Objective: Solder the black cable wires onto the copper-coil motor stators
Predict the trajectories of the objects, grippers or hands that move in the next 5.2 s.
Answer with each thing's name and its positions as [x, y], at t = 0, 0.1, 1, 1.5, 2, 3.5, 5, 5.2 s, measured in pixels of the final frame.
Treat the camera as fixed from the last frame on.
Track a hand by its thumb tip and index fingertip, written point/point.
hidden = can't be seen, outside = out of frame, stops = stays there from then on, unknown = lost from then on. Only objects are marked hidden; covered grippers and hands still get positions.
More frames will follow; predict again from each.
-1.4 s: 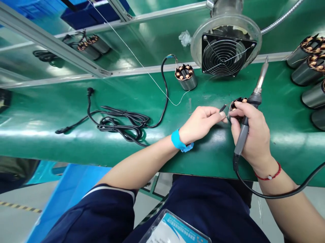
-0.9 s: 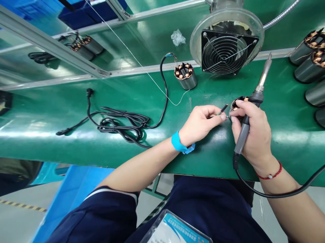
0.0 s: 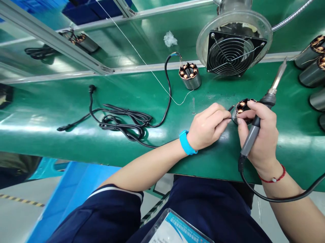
black power cable: [124, 126] [125, 126] [128, 126] [129, 126] [132, 125] [132, 126] [135, 124] [136, 123]

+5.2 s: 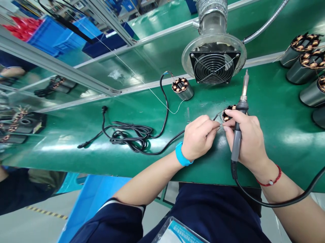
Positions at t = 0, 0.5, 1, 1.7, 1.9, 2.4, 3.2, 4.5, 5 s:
black power cable: [131, 138] [126, 141] [128, 140] [124, 142] [124, 144] [130, 144] [130, 144] [128, 142] [124, 145]

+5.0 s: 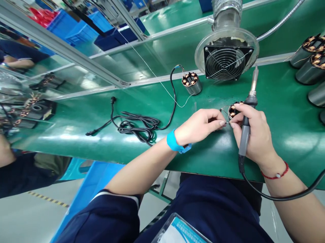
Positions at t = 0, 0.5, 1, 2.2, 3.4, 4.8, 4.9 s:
right hand: [232, 124]/[231, 106] [232, 123]/[232, 107] [233, 123]/[239, 101] [234, 123]/[232, 106] [232, 124]/[229, 106] [233, 125]/[235, 105] [233, 124]/[238, 102]

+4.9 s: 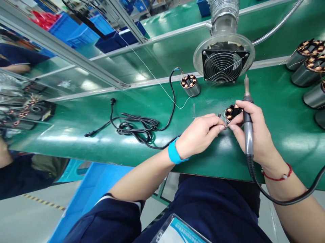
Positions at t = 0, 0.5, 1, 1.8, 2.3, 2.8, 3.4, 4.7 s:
grey soldering iron: [247, 113] [246, 113] [237, 118] [252, 116] [250, 117] [244, 115] stops
black power cable: [137, 130] [135, 129] [127, 128] [123, 129] [127, 130] [133, 130] [134, 128] [140, 128]
left hand: [223, 126]/[224, 133] [224, 128]/[226, 129] [218, 129]/[215, 135] [217, 129]/[215, 136] [227, 127]/[226, 135] [225, 126]/[219, 133] [227, 123]/[225, 135] [230, 125]/[222, 132]
right hand: [230, 125]/[234, 104] [231, 126]/[232, 105] [221, 130]/[220, 113] [232, 129]/[236, 113] [232, 127]/[235, 109] [230, 126]/[228, 112] stops

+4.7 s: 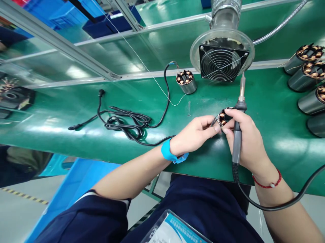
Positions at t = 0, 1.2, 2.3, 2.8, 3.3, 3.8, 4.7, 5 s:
black power cable: [126, 127] [127, 131] [122, 132] [128, 128] [128, 129] [128, 130] [124, 130] [124, 128]
left hand: [225, 127]/[216, 135] [223, 133]/[212, 132] [214, 129]/[217, 129] [216, 130]/[217, 128] [215, 128]/[214, 128] [210, 127]/[212, 127] [216, 129]/[215, 130] [219, 127]/[219, 132]
right hand: [225, 129]/[223, 113] [224, 129]/[219, 112] [221, 130]/[225, 108] [223, 128]/[223, 109] [221, 128]/[222, 109] [221, 129]/[219, 111] [223, 126]/[231, 106] [223, 127]/[228, 107]

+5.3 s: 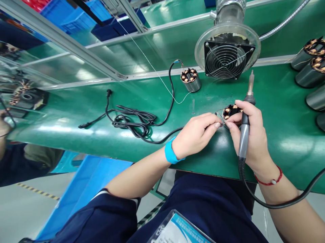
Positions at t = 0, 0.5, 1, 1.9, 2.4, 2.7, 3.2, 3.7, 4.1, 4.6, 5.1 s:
grey soldering iron: [247, 112] [247, 111] [248, 112] [246, 114] [241, 116] [240, 119] [242, 118] [248, 116] [243, 114] [242, 114] [236, 115]
copper-coil motor stator: [231, 114] [231, 114] [230, 114] [231, 114] [230, 113] [228, 113] [226, 115] [228, 114] [226, 112] [227, 112] [223, 111]
black power cable: [132, 124] [135, 123] [135, 122] [129, 120] [119, 114] [115, 113] [111, 114] [110, 113] [112, 113] [114, 113] [111, 113]
left hand: [220, 124]/[222, 129] [222, 124]/[220, 130] [220, 125]/[220, 131] [221, 125]/[219, 131] [219, 128]/[221, 130] [215, 132]/[212, 139] [216, 126]/[213, 136] [219, 127]/[211, 134] [219, 125]/[213, 133] [219, 124]/[212, 132] [218, 122]/[211, 129]
right hand: [228, 123]/[234, 101] [226, 123]/[230, 105] [227, 123]/[232, 106] [228, 126]/[231, 108] [228, 126]/[226, 112] [225, 133]/[225, 112] [227, 131]/[228, 120] [230, 131]/[231, 109] [224, 128]/[227, 108] [224, 129]/[224, 109] [221, 126]/[220, 105]

